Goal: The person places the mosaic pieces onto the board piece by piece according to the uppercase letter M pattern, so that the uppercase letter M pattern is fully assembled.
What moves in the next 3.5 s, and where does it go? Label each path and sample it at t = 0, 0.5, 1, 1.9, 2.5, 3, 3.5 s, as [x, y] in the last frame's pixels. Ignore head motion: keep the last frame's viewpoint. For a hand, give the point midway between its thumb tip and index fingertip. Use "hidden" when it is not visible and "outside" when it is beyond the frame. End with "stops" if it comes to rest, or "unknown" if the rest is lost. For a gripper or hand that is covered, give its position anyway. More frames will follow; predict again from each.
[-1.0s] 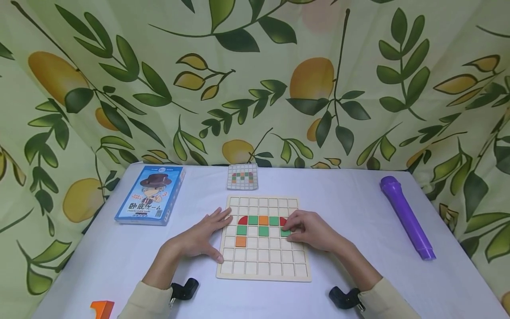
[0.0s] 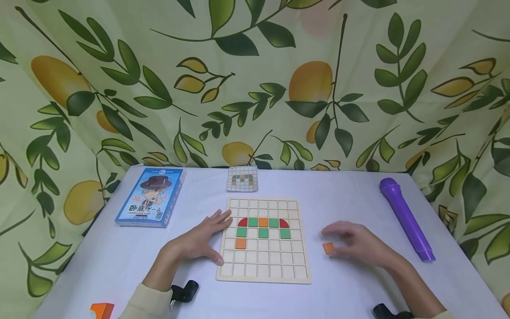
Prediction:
orange square mosaic tile: [328, 248] [328, 248] [329, 248] [312, 246] [291, 244] [287, 245] [286, 246]
right hand: [328, 246] [331, 252] [330, 251] [314, 251] [292, 251] [288, 253] [287, 253]

